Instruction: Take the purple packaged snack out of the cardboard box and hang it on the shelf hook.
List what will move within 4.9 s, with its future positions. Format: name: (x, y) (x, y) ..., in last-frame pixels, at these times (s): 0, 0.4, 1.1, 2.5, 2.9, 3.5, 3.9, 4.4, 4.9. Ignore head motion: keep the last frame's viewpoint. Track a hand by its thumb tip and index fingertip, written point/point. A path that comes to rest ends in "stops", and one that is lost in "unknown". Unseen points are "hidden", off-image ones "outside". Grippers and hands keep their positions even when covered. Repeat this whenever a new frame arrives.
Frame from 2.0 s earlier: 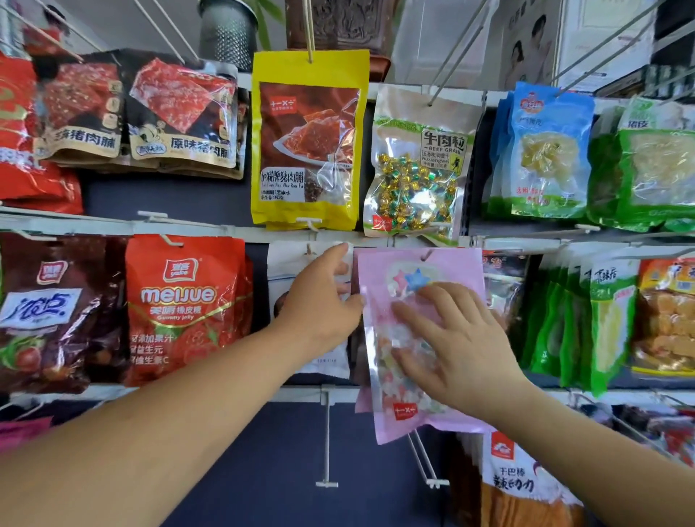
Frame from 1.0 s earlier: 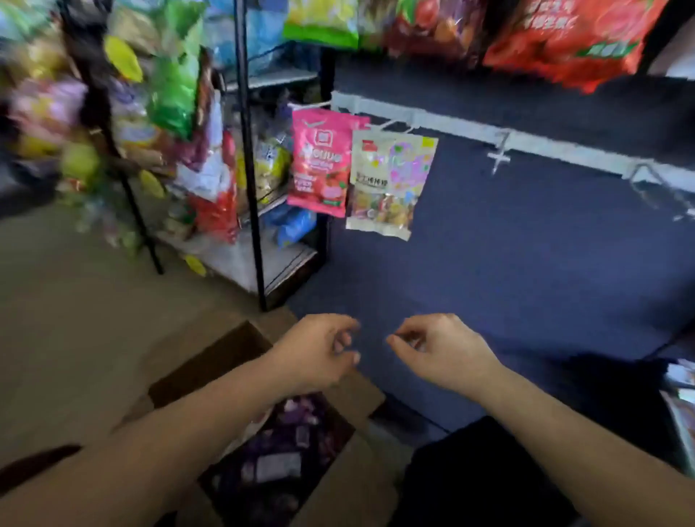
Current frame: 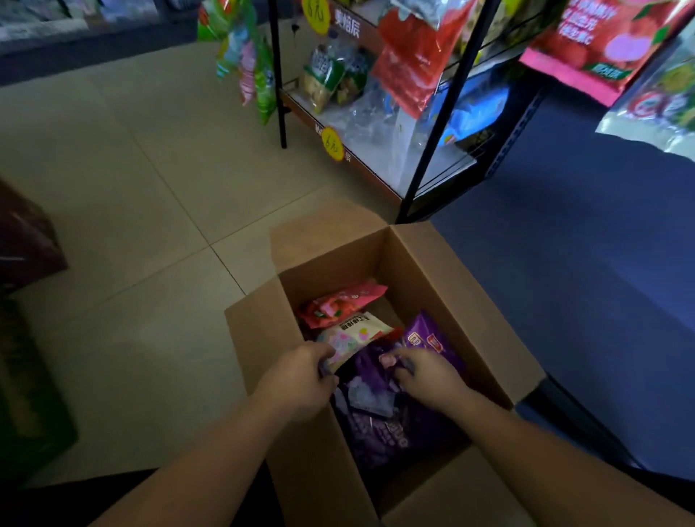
purple grape candy bag with white label: (371, 386) (393, 375) (524, 338) (570, 322) (585, 281) (694, 257) outside outside outside
purple Meijue gummy bag: (432, 342) (435, 349) (441, 362) (447, 314) (503, 274) (612, 238) outside outside outside
purple Meijue gummy bag: hidden hidden hidden (457, 241) (474, 198) (550, 161) outside outside outside
left hand: (337, 371)/(335, 341) (369, 332)/(355, 316) (440, 336)/(426, 336) (451, 264)/(464, 237) (484, 201)/(471, 218) (563, 163)/(559, 180) outside outside outside
right hand: (396, 371)/(389, 362) (403, 353)/(396, 330) (526, 293)/(524, 304) (597, 254)/(597, 274) (651, 199)/(616, 219) outside outside outside outside

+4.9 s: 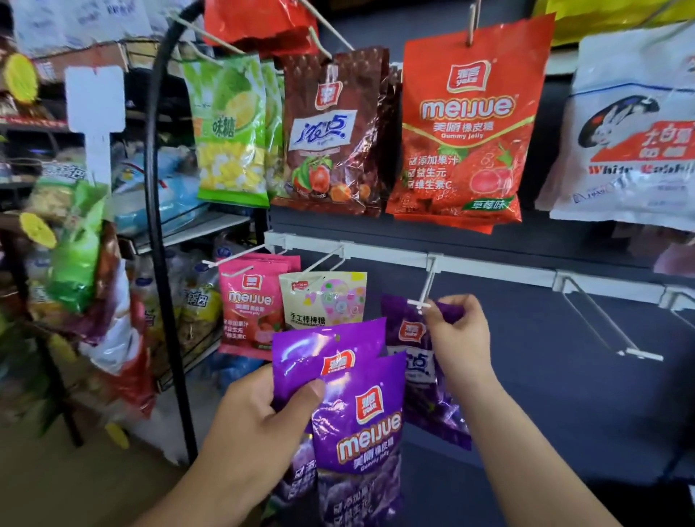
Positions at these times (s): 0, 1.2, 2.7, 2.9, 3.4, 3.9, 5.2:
purple grape candy bag with white label: (421, 369) (420, 330) stops
purple Meijue gummy bag: (361, 440) (626, 445) (676, 341) (676, 341) (676, 341) (676, 341) hidden
purple Meijue gummy bag: (309, 375) (549, 443) outside outside outside (683, 396) hidden
left hand: (322, 386)/(326, 375) (473, 395)/(481, 377) (629, 367)/(622, 350) (630, 355)/(613, 351) (615, 337)/(602, 330) (556, 340)/(539, 330) outside
right hand: (428, 303)/(433, 308) (611, 377)/(620, 379) (657, 376)/(657, 377) (656, 370)/(662, 375) (645, 353)/(647, 357) (590, 380)/(601, 370) outside

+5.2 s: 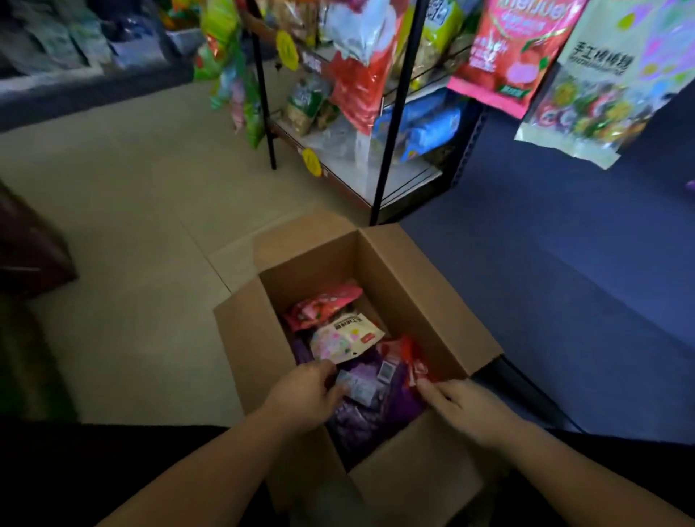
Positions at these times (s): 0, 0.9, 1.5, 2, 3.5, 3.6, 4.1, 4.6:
cream lollipop bag: (346, 338) (352, 341) (352, 343) (366, 344) (562, 233) (580, 223) (694, 163) (677, 67)
purple grape candy bag with white label: hidden hidden (317, 362) (331, 363) (444, 283) (470, 268) (581, 162) (589, 84)
open cardboard box: (358, 364) (362, 349) (364, 358) (362, 358) (433, 290) stops
left hand: (349, 383)/(334, 380) (325, 372)/(303, 326) (318, 368)/(286, 333) (319, 364)/(295, 328) (461, 238)/(450, 248) (492, 222)/(481, 235) (601, 86)/(621, 81) (633, 3)/(631, 9)
right hand: (419, 379)/(434, 418) (376, 340)/(378, 332) (315, 383)/(352, 339) (347, 376)/(355, 359) (630, 168)/(632, 178) (663, 161)/(665, 174) outside outside

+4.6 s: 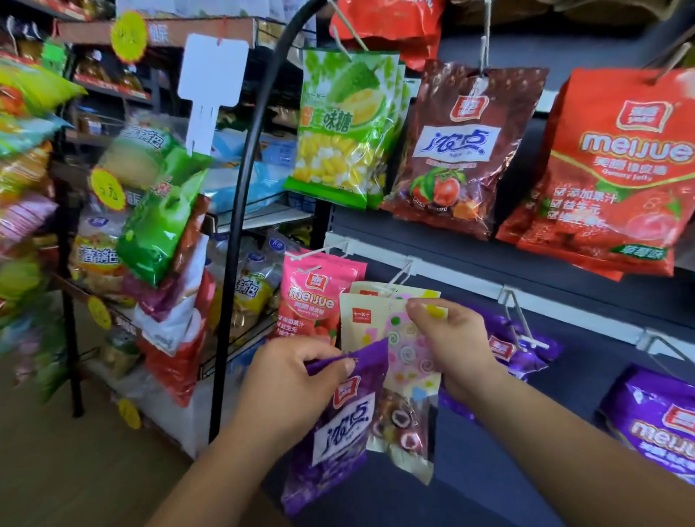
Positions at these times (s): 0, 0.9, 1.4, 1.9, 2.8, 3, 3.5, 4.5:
cream lollipop bag: (400, 375) (390, 361) (389, 370) (378, 333) stops
purple grape candy bag with white label: (339, 426) (323, 416) (324, 417) (342, 421) (506, 448) (506, 411) (501, 395) (471, 394)
left hand: (351, 359)/(350, 365) (337, 347)/(335, 361) (337, 348)/(338, 362) (357, 352)/(367, 362) (451, 386)/(449, 356) (458, 409)/(450, 376) (473, 432)/(463, 395) outside
right hand: (409, 301)/(405, 306) (402, 300)/(398, 304) (404, 297)/(399, 305) (376, 386)/(384, 354) (528, 376)/(529, 378) (531, 353)/(531, 356) (531, 343)/(544, 344) outside

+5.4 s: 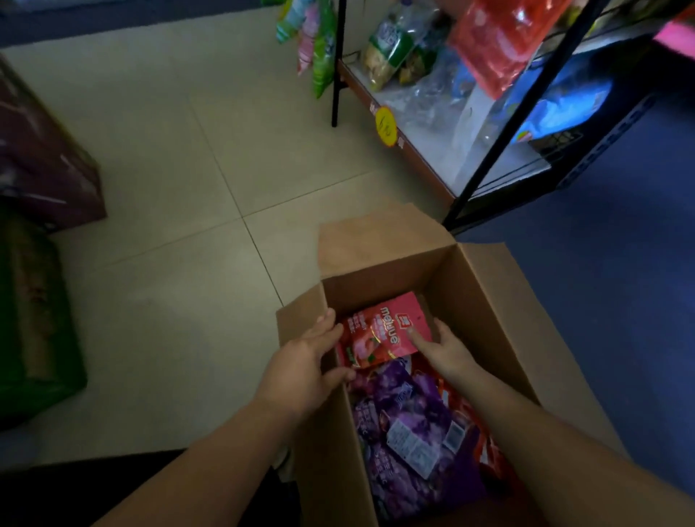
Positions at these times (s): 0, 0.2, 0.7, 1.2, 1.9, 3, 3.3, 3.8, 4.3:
pink Meijue gummy bag: (386, 330) (383, 330) (383, 332) (416, 337) (603, 458) outside outside hidden hidden
red strawberry candy bag with white label: (456, 407) (456, 407) (457, 404) (458, 401) (632, 494) outside outside hidden hidden
open cardboard box: (424, 386) (426, 371) (433, 367) (442, 405) hidden hidden hidden hidden hidden
left hand: (355, 368)/(340, 312) (356, 371)/(342, 313) (360, 370)/(346, 314) (362, 367)/(348, 306) (608, 345)/(576, 328) outside outside unknown
right hand: (404, 325)/(418, 317) (409, 334)/(411, 326) (404, 346)/(409, 344) (421, 354)/(425, 346) (656, 434)/(637, 351) outside outside unknown

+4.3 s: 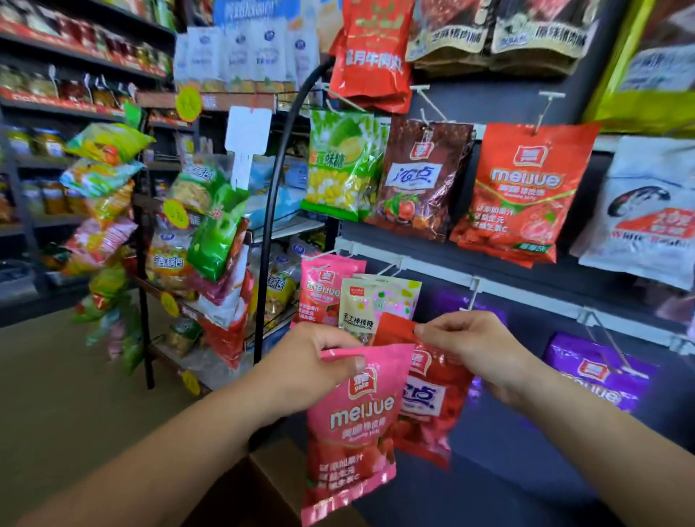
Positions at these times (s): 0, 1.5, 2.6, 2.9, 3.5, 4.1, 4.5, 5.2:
pink Meijue gummy bag: (353, 426) (316, 306) (308, 295) stops
red strawberry candy bag with white label: (426, 391) (342, 325) (409, 337) (456, 302) (530, 312) outside (684, 526) outside
left hand: (365, 357)/(365, 364) (307, 263)/(307, 264) (399, 275)/(396, 277) (457, 237)/(456, 237) (525, 278)/(528, 256) (692, 433)/outside (611, 445)/(621, 459) (679, 444)/(685, 438)
right hand: (415, 331)/(416, 340) (351, 293)/(350, 296) (412, 287)/(417, 295) (470, 237)/(472, 243) (575, 237)/(572, 241) outside (680, 442)/(693, 451) outside

